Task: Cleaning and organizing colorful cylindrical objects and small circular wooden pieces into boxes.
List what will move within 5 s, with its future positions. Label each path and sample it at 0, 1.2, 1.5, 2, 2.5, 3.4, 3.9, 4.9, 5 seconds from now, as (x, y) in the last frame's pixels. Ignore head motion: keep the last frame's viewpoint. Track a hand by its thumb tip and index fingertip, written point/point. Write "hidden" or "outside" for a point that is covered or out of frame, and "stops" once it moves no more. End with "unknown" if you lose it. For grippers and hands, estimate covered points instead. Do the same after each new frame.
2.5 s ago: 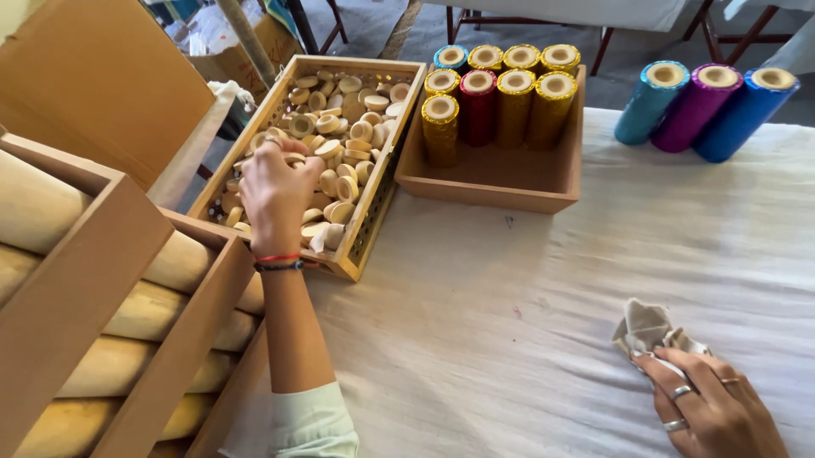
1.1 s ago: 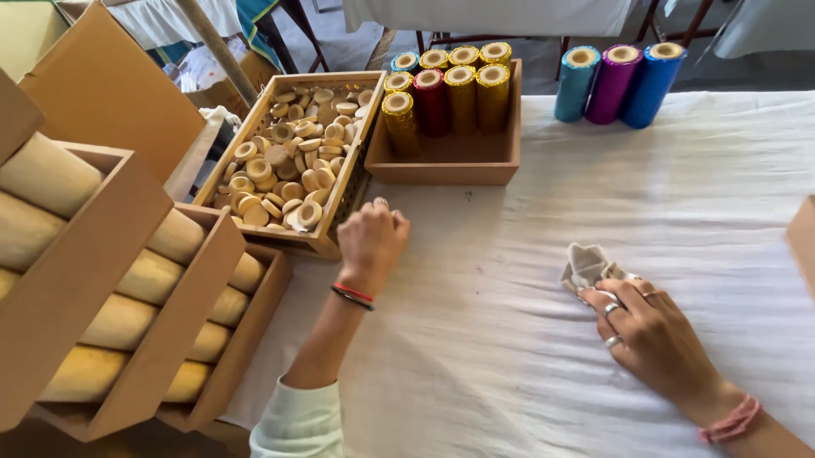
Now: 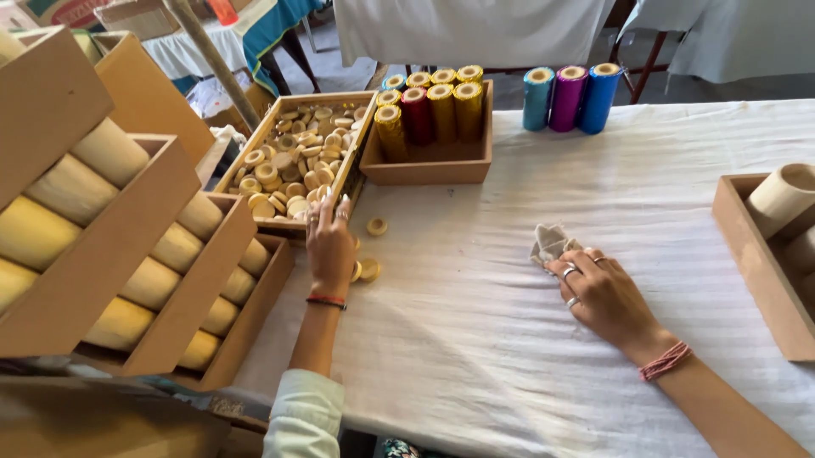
off-white cleaning cloth: (553, 247) (546, 231) (505, 221) (527, 236) (543, 249) (559, 270) (544, 256) (530, 241) (528, 237)
round wooden cap: (353, 242) (484, 241) (500, 251) (511, 251) (522, 259) (532, 257) (528, 262) (518, 259) (511, 260)
left hand: (342, 225)/(346, 201) (482, 251)/(483, 231) (504, 249)/(515, 238) (505, 250)/(514, 238) (514, 259)/(533, 255) (532, 269)/(539, 246) (521, 260)/(527, 253) (511, 258)/(523, 255) (510, 256)/(518, 250)
right hand: (561, 281)/(554, 263) (563, 257)/(550, 243) (528, 275)/(505, 241) (540, 271)/(528, 239) (551, 283)/(531, 263) (568, 263)/(558, 255) (549, 279)/(547, 256) (541, 287)/(529, 252) (541, 286)/(529, 256)

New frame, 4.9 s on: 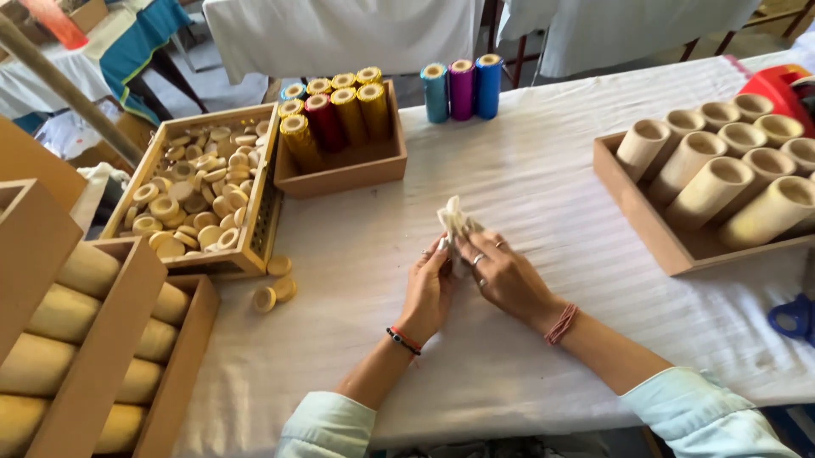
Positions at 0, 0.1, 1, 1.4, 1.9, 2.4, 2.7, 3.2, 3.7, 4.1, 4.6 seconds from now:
off-white cleaning cloth: (456, 224) (453, 220) (467, 232) (485, 265) (466, 247) (459, 228) (481, 244) (473, 248) (496, 254) (494, 257) (491, 262)
round wooden cap: (450, 243) (443, 245) (453, 240) (466, 244) (456, 243) (451, 232) (468, 245) (460, 242) (474, 254) stops
left hand: (443, 244)/(453, 239) (441, 242)/(447, 235) (444, 241)/(453, 229) (463, 255)/(466, 232) (449, 243)/(453, 234) (444, 243)/(449, 224) (451, 248)/(455, 246) (450, 245)/(463, 233) (472, 266)/(471, 241) (471, 256)/(473, 238) (473, 263)/(472, 237)
right hand: (474, 264)/(457, 234) (474, 264)/(458, 237) (474, 257)/(468, 247) (485, 258)/(469, 255) (482, 270)/(462, 234) (467, 261)/(454, 232) (486, 247)/(474, 229) (479, 259)/(471, 244) (488, 250)/(500, 238) stops

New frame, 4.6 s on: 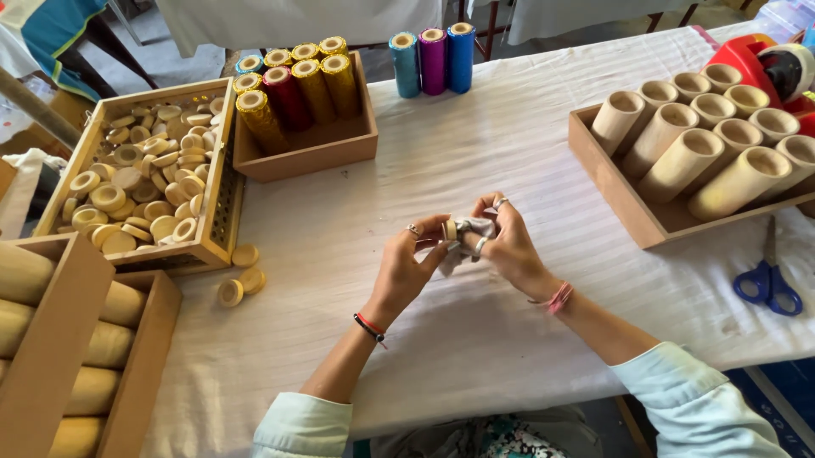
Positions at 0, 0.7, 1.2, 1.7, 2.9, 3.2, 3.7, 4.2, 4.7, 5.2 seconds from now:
off-white cleaning cloth: (467, 242) (433, 208) (680, 66) (610, 90) (474, 198) (480, 206) (486, 201) (482, 182) (449, 202) (464, 240)
plain wooden tube: (615, 122) (615, 122) (628, 122) (568, 111) (444, 224) (443, 233) (449, 235) (452, 242) (444, 240) (440, 234)
round wooden cap: (450, 229) (423, 229) hidden hidden (380, 232) stops
left hand: (449, 244)/(447, 216) (416, 224)/(418, 230) (369, 219)/(358, 188) (403, 230)/(377, 187) (451, 246)/(435, 223) (435, 234)/(433, 226) (448, 242)/(445, 231) (447, 244)/(461, 229) (424, 235)/(437, 215) (437, 238)/(427, 205)
right hand: (466, 231)/(476, 211) (449, 254)/(441, 242) (624, 120)/(643, 78) (572, 135)/(583, 115) (470, 214)/(467, 213) (475, 210)/(467, 210) (488, 201)/(482, 212) (504, 186)/(486, 191) (458, 225)/(438, 192) (478, 229)/(463, 209)

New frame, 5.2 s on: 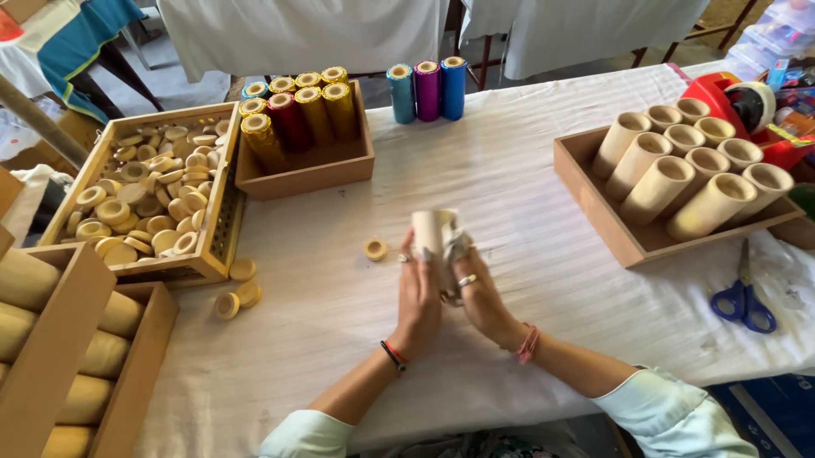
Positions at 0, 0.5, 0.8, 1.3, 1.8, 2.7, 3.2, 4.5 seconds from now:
off-white cleaning cloth: (457, 258) (444, 254) (479, 301) (453, 237) (452, 246) (485, 303) (482, 282) (497, 227)
plain wooden tube: (434, 252) (434, 254) (459, 265) (455, 266) (446, 265) (457, 264) (465, 277) (446, 253)
left hand: (431, 256)/(422, 225) (451, 277)/(427, 215) (475, 299)/(443, 230) (471, 299)/(441, 233) (461, 285)/(424, 227) (486, 313)/(445, 239) (483, 312)/(448, 244) (446, 269)/(430, 226)
right hand: (471, 248)/(456, 229) (446, 264)/(449, 221) (474, 230)/(443, 231) (446, 260)/(455, 214) (445, 263)/(445, 225) (471, 229)/(441, 256) (480, 231)/(451, 237) (529, 198)/(494, 200)

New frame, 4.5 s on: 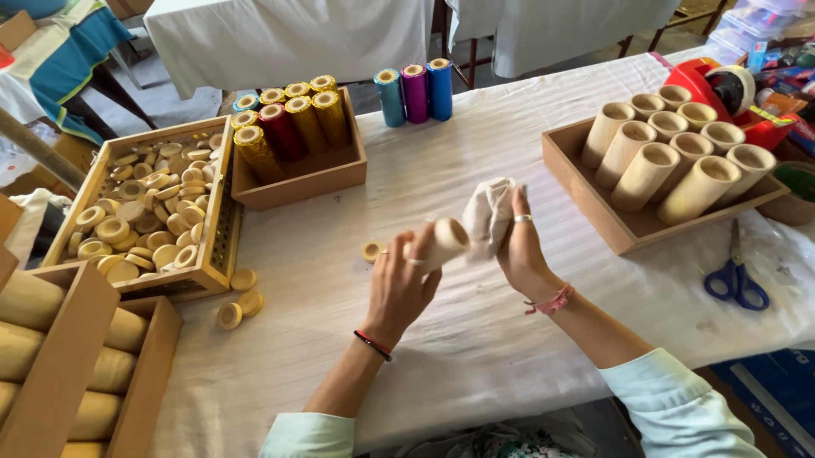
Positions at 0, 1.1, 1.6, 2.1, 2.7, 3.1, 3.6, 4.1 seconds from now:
off-white cleaning cloth: (488, 216) (457, 254) (459, 265) (466, 242) (477, 243) (473, 247) (465, 273) (464, 286)
plain wooden tube: (437, 246) (421, 256) (422, 263) (376, 224) (404, 228) (402, 234) stops
round wooden cap: (372, 252) hidden hidden hidden hidden hidden (449, 255) (438, 258)
left hand: (440, 262)/(420, 220) (409, 257)/(414, 237) (407, 255)/(414, 239) (381, 235)/(373, 213) (423, 247)/(400, 223) (404, 271)/(387, 241) (451, 265)/(449, 236) (448, 274)/(437, 235)
right hand: (517, 185)/(483, 190) (454, 258)/(445, 256) (441, 268)/(435, 240) (469, 229)/(444, 253) (485, 226)/(463, 216) (479, 233)/(463, 221) (459, 259)/(440, 245) (449, 250)/(438, 252)

